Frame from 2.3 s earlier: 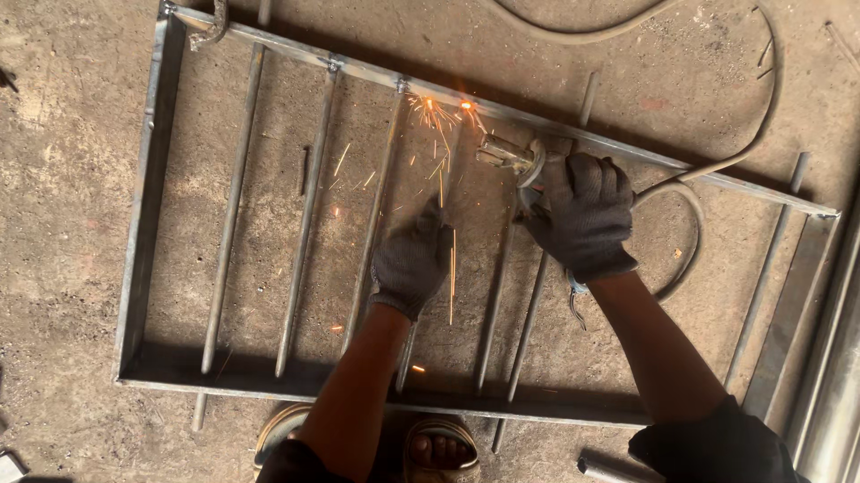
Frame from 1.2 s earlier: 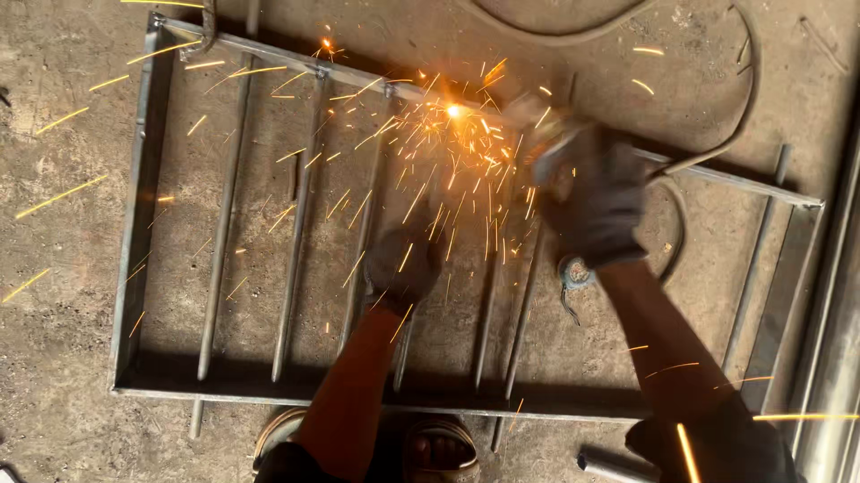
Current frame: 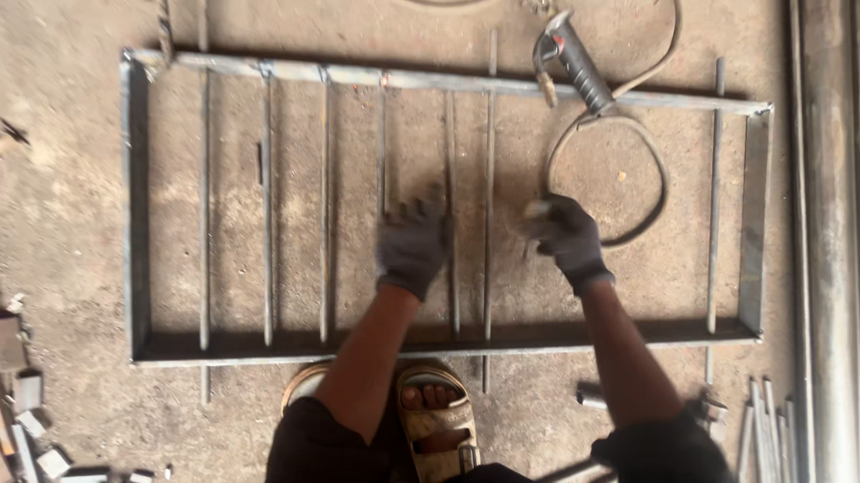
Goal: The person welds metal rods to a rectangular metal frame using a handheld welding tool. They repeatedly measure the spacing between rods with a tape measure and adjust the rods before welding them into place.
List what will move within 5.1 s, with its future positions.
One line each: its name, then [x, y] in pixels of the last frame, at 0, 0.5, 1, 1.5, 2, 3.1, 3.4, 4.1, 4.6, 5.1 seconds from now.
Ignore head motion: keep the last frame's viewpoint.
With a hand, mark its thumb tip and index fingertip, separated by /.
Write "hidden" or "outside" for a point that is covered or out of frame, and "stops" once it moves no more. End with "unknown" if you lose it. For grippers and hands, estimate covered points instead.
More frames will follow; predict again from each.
tape measure: [539, 219] [566, 280] [545, 278] [531, 269] [518, 238] [590, 78] [584, 114] [469, 99] [501, 103] [498, 97]
round steel rod: [451, 215] [438, 221] [430, 224] [427, 218] [428, 214] [427, 218] [437, 223] [431, 224] [433, 215] [430, 213]
left hand: [451, 210]/[427, 172] [446, 198]/[432, 186] [446, 190]/[426, 168] [460, 201]/[435, 189] [504, 212]/[498, 228] [439, 205]/[420, 161] [447, 213]/[426, 167] [450, 206]/[420, 163] stops
right hand: [526, 218]/[535, 203] [577, 255]/[558, 247] [544, 263]/[537, 248] [514, 272]/[522, 244] [503, 261]/[502, 221] [572, 91]/[595, 78] [576, 132]/[584, 108] [484, 118]/[494, 116] [517, 130]/[506, 115] [513, 126]/[509, 106]

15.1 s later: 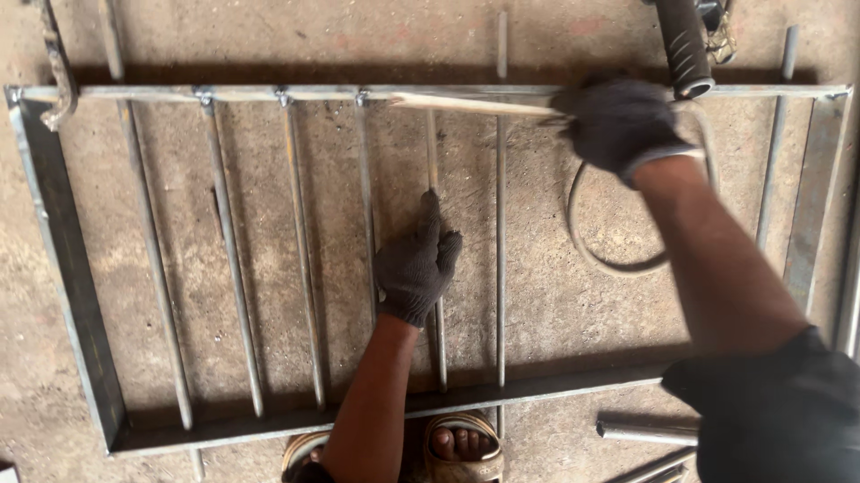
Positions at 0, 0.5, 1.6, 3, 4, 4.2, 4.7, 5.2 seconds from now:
tape measure: [564, 114] [608, 108] [605, 121] [543, 125] [527, 120] stops
right hand: [568, 130]/[561, 120] [608, 102]/[604, 94] [622, 128]/[597, 123] [561, 133]/[544, 127] [540, 134]/[527, 119] stops

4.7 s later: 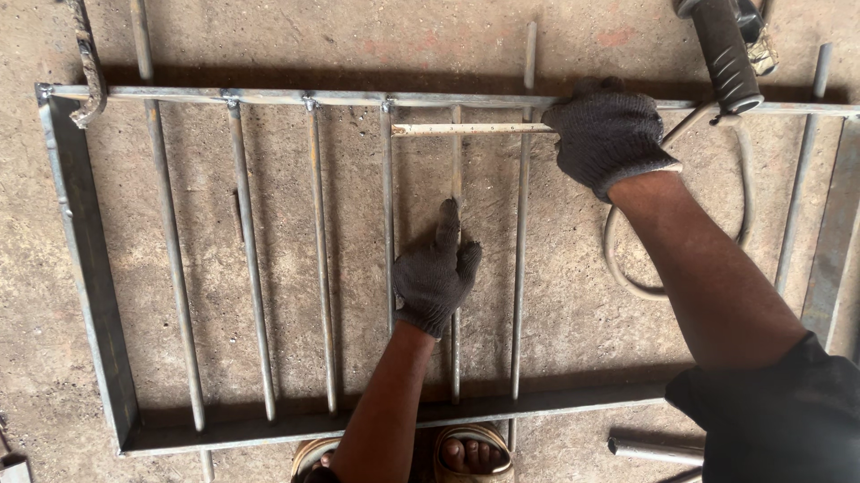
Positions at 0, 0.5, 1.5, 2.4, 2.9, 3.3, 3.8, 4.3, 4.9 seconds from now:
tape measure: [555, 130] [555, 128] [554, 130] [553, 130] [554, 130] [558, 133] [624, 134] stops
right hand: [570, 147]/[557, 125] [566, 148]/[552, 122] [564, 146]/[556, 126] [565, 149]/[555, 127] [565, 147]/[556, 127] [579, 141]/[557, 131] [632, 153]/[618, 138] [631, 147]/[614, 129] [638, 145]/[629, 144]

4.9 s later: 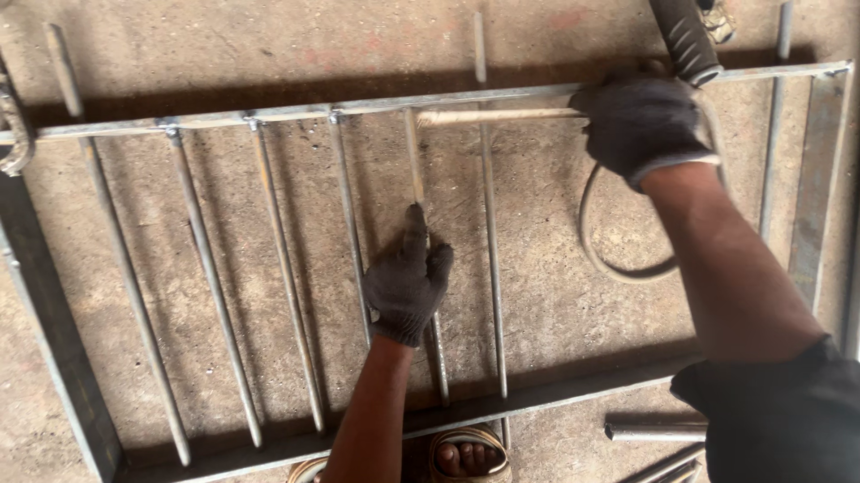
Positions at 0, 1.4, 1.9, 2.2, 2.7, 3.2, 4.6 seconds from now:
tape measure: [585, 114] [519, 130] stops
right hand: [601, 125]/[593, 124] [528, 149]/[513, 127] [528, 150]/[513, 129] [530, 145]/[513, 128] [541, 139]/[520, 123] stops

